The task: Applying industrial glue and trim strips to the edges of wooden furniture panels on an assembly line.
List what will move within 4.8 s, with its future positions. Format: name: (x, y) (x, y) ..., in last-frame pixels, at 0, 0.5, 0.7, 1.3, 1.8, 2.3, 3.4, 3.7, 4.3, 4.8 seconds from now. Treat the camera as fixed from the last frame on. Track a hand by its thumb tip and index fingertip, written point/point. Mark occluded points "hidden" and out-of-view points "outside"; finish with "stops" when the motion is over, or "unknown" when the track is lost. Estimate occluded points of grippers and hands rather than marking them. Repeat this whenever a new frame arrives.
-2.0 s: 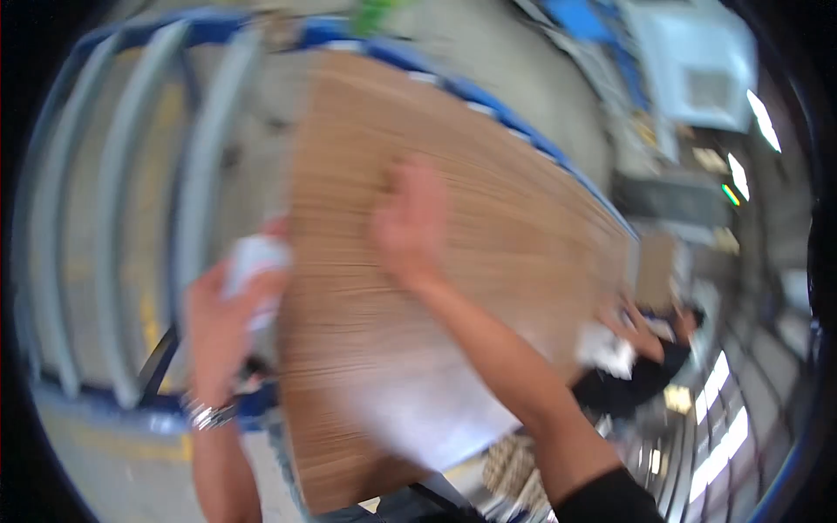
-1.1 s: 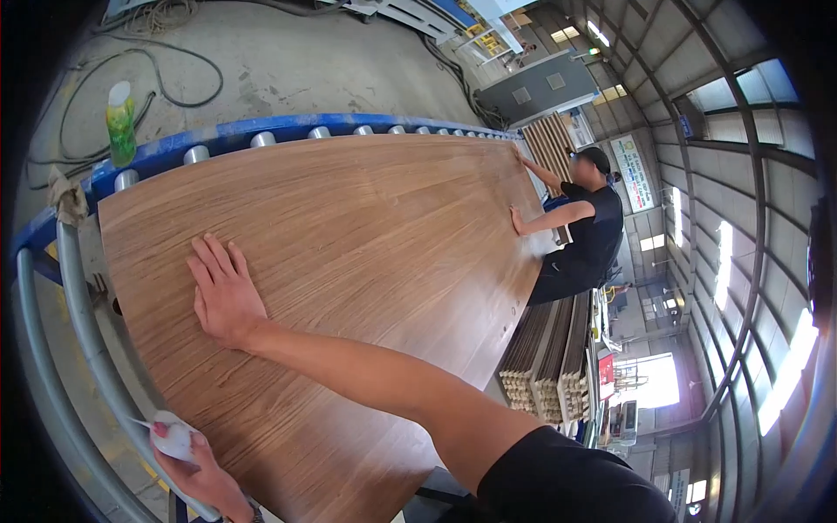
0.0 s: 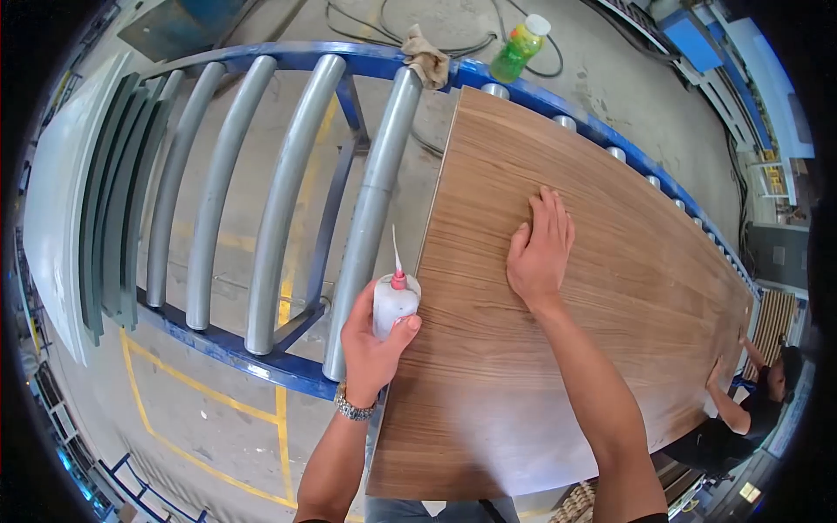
white glue bottle with red nozzle: (395, 305) (397, 296) (401, 280) (400, 268) (354, 333) (337, 382) (342, 371) (342, 372) (361, 454) (339, 446)
left hand: (418, 316)/(389, 278) (421, 310)/(396, 271) (420, 293)/(404, 268) (419, 276)/(405, 262) (368, 347)/(353, 311) (351, 393)/(335, 357) (348, 379)/(338, 342) (356, 380)/(344, 347) (366, 466)/(367, 441) (355, 458)/(355, 430)
right hand: (526, 226)/(534, 200) (529, 226)/(537, 198) (529, 226)/(537, 198) (527, 225)/(533, 195) (464, 268)/(453, 245) (425, 310)/(420, 303) (451, 369)/(454, 338) (435, 357)/(440, 324) (480, 445)/(483, 433) outside

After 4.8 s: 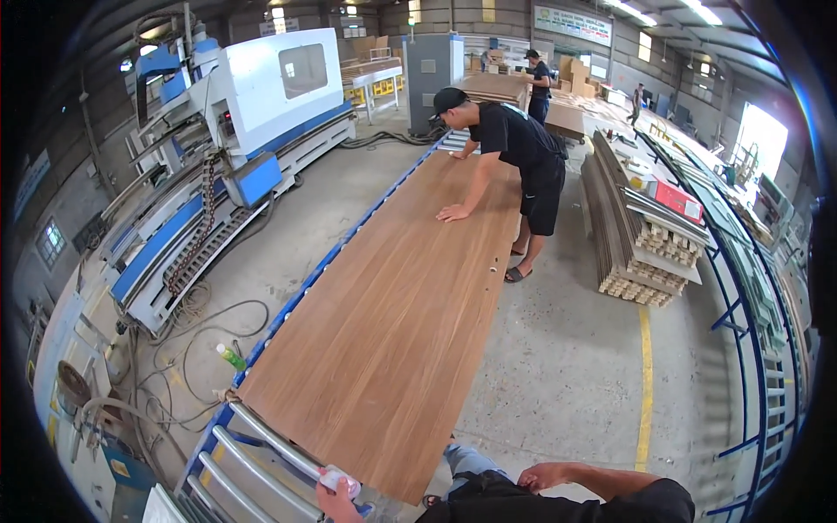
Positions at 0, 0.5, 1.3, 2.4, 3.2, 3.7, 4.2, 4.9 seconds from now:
white glue bottle with red nozzle: (339, 482) (334, 484) (349, 478) (308, 476) (300, 459) (301, 451) (290, 443) (290, 442)
left hand: (343, 477)/(337, 473) (336, 479)/(331, 475) (352, 474)/(348, 476) (317, 467)/(303, 469) (304, 453)/(296, 455) (304, 445)/(298, 448) (293, 434)/(288, 439) (291, 433)/(289, 439)
right hand: (529, 496)/(518, 489) (525, 500)/(523, 488) (534, 500)/(535, 496) (378, 428)/(371, 424) (300, 418)/(288, 414) (268, 408)/(260, 410) (266, 397)/(258, 398) (266, 398)/(258, 398)

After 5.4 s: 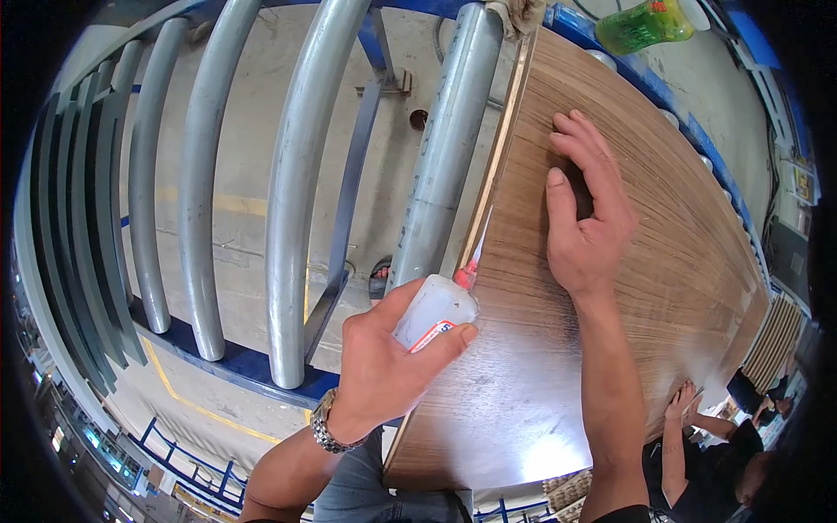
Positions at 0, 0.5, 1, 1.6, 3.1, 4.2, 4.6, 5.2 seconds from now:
white glue bottle with red nozzle: (433, 318) (432, 324) (430, 326) (417, 331) (407, 365) (453, 392) (516, 389) (516, 389)
left hand: (469, 335)/(438, 286) (463, 340)/(443, 296) (459, 340)/(441, 301) (450, 344)/(432, 303) (438, 380)/(420, 340) (460, 409)/(463, 352) (492, 411)/(518, 376) (490, 280)/(469, 257)

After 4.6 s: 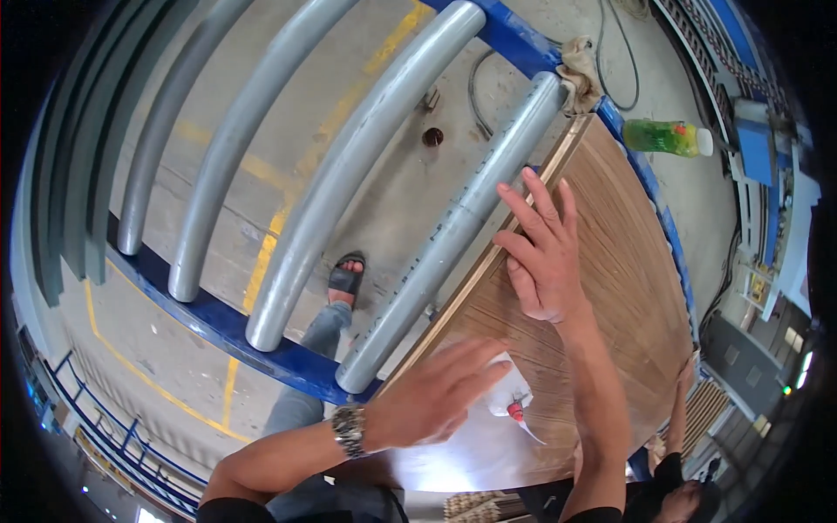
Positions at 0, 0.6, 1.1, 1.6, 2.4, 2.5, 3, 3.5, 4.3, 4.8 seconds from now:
left hand: (469, 402)/(506, 370) (496, 288)/(482, 265) (492, 287)/(479, 264) (489, 287)/(484, 261) (486, 288)/(488, 267) (488, 290)/(490, 269) (487, 291)/(487, 270) stops
right hand: (512, 256)/(507, 242) (506, 250)/(509, 240) (504, 247)/(508, 241) (506, 269)/(502, 249) (493, 276)/(496, 256) (495, 281)/(497, 258) unknown

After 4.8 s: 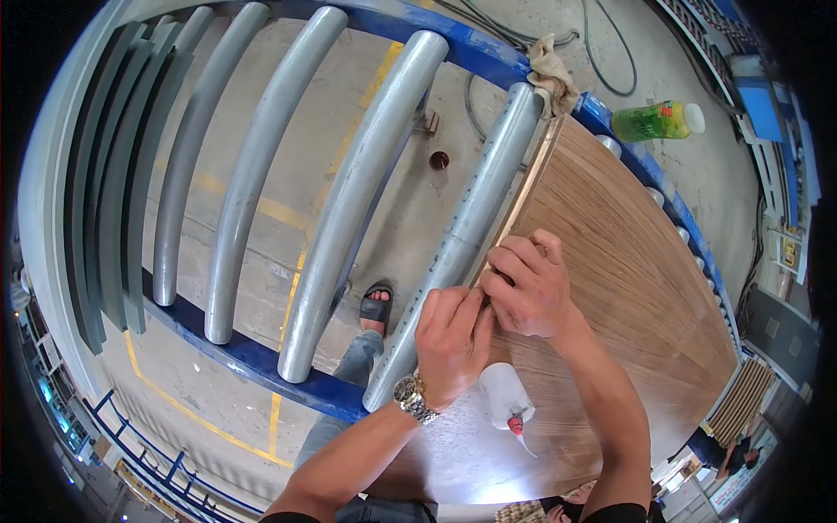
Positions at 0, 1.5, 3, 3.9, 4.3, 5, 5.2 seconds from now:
white glue bottle with red nozzle: (505, 397) (505, 397) (505, 397) (381, 403) (389, 400) (396, 386) (397, 385)
left hand: (485, 310)/(482, 289) (493, 311)/(489, 291) (464, 364)/(459, 336) (402, 419)/(383, 375) (405, 415)/(388, 371) (414, 404)/(389, 350) (414, 401)/(389, 348)
right hand: (489, 289)/(492, 280) (496, 291)/(503, 284) (560, 243)/(553, 230) (464, 384)/(476, 354) (449, 380)/(461, 352) (448, 382)/(455, 358) unknown

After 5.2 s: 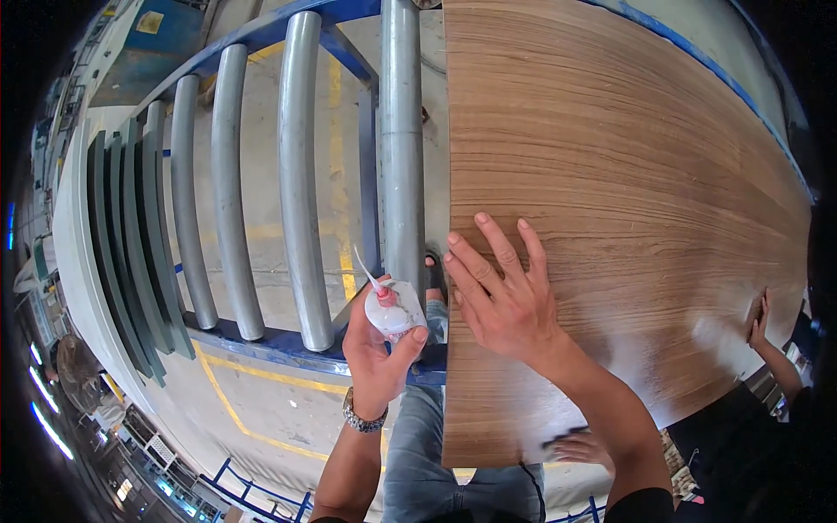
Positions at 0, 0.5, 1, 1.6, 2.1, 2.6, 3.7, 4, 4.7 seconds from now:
white glue bottle with red nozzle: (394, 311) (420, 314) (400, 313) (429, 305) (444, 287) (448, 284) (428, 278) (429, 276) (453, 274)
left hand: (424, 328)/(379, 276) (445, 327)/(417, 283) (418, 318)/(403, 282) (452, 317)/(427, 278) (472, 294)/(437, 256) (478, 290)/(441, 257) (456, 283)/(423, 256) (457, 281)/(425, 255) (480, 280)/(447, 254)

